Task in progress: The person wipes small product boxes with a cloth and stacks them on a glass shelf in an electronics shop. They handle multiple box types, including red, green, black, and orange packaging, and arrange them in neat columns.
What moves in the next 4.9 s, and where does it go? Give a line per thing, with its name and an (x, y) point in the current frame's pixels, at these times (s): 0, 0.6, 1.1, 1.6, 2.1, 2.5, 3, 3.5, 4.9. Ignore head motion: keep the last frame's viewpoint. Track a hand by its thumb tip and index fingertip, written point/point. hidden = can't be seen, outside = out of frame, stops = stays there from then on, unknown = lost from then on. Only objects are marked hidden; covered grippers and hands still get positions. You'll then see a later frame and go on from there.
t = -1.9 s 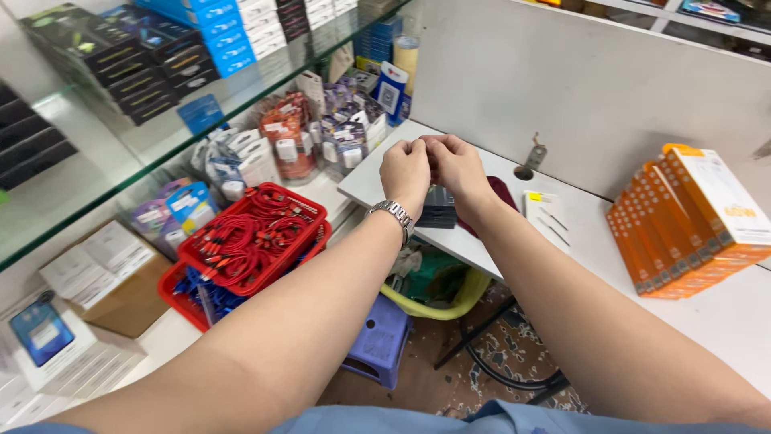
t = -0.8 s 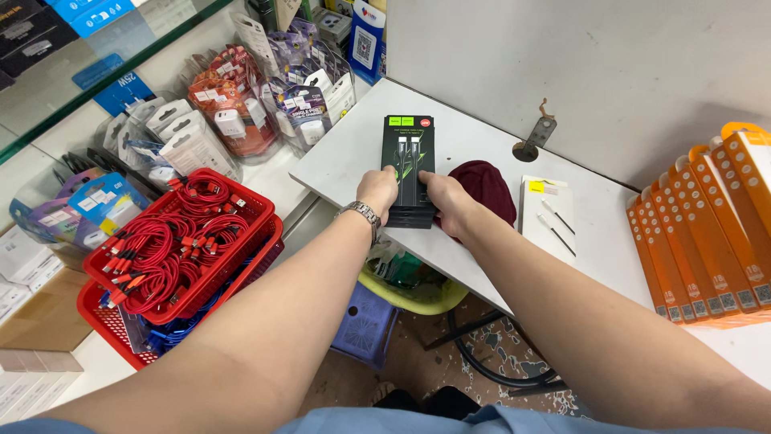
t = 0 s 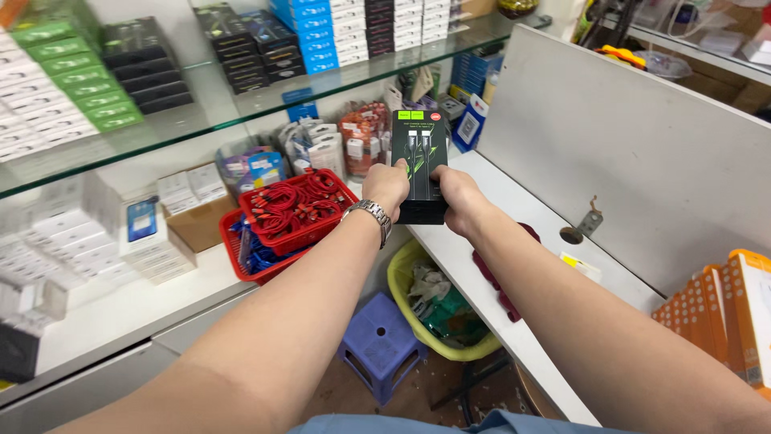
stack of black cable boxes with red sticker: (419, 157) (247, 89) (143, 7) outside outside outside outside stops
stack of black boxes with green lightning design: (231, 48) (231, 48) (231, 48) (231, 48) (231, 48) (231, 48) (231, 48) (231, 48) (222, 30)
left hand: (404, 159)/(399, 181) (222, 95)/(226, 127) (88, 3)/(101, 27) (85, 5)/(78, 22) (124, 28)/(147, 37) (136, 35)/(147, 33) (148, 69)/(159, 78) (167, 85)/(172, 90) (194, 29)/(222, 63)
right hand: (433, 172)/(423, 178) (267, 107)/(260, 113) (149, 4)/(156, 21) outside (124, 9)/outside (126, 4)/outside (164, 8)/(175, 5) (185, 34)/(182, 62) (261, 42)/(271, 67)

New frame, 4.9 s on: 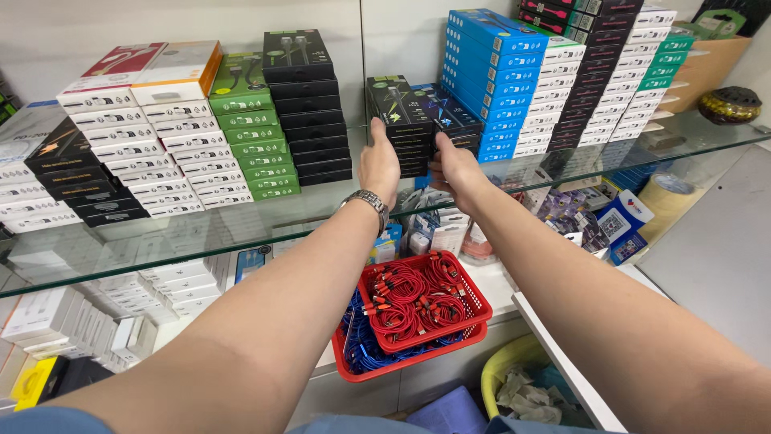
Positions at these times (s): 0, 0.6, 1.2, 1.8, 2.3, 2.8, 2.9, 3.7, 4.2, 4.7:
stack of black boxes with green lightning design: (399, 118) (386, 129) (429, 193) outside outside outside outside outside stops
left hand: (375, 119)/(384, 149) (385, 130)/(395, 159) (438, 202)/(443, 232) outside outside outside outside outside outside outside
right hand: (438, 134)/(432, 157) (425, 120)/(415, 163) (485, 189)/(450, 223) outside outside outside outside outside outside outside

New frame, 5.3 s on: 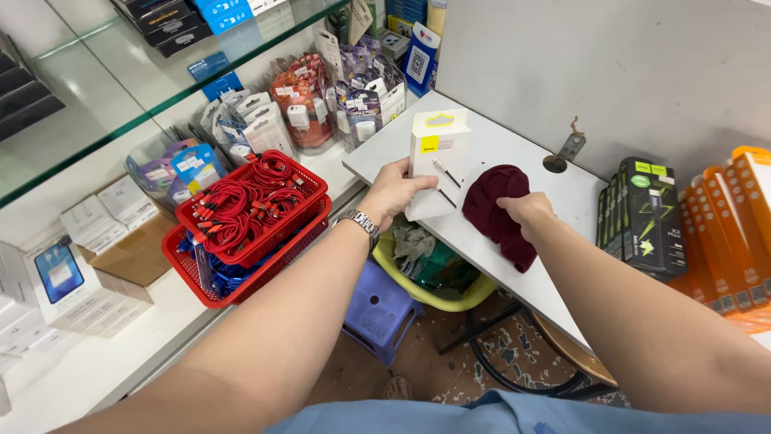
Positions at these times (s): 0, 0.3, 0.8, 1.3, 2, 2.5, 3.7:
white cable box with yellow label: (438, 163) (438, 157) (470, 111) (464, 119) (456, 171) (404, 177) outside
maroon cloth: (498, 207) (502, 141) (529, 165) (502, 105) (542, 169) (577, 265) hidden
left hand: (434, 181)/(434, 169) (440, 166)/(441, 157) (454, 109)/(460, 98) (443, 94)/(468, 91) (412, 155)/(427, 146) (352, 158)/(365, 155) outside
right hand: (499, 199)/(525, 204) (522, 128)/(526, 128) (550, 138)/(541, 123) (492, 134)/(502, 99) (533, 176)/(538, 150) (441, 177)/(430, 184) outside

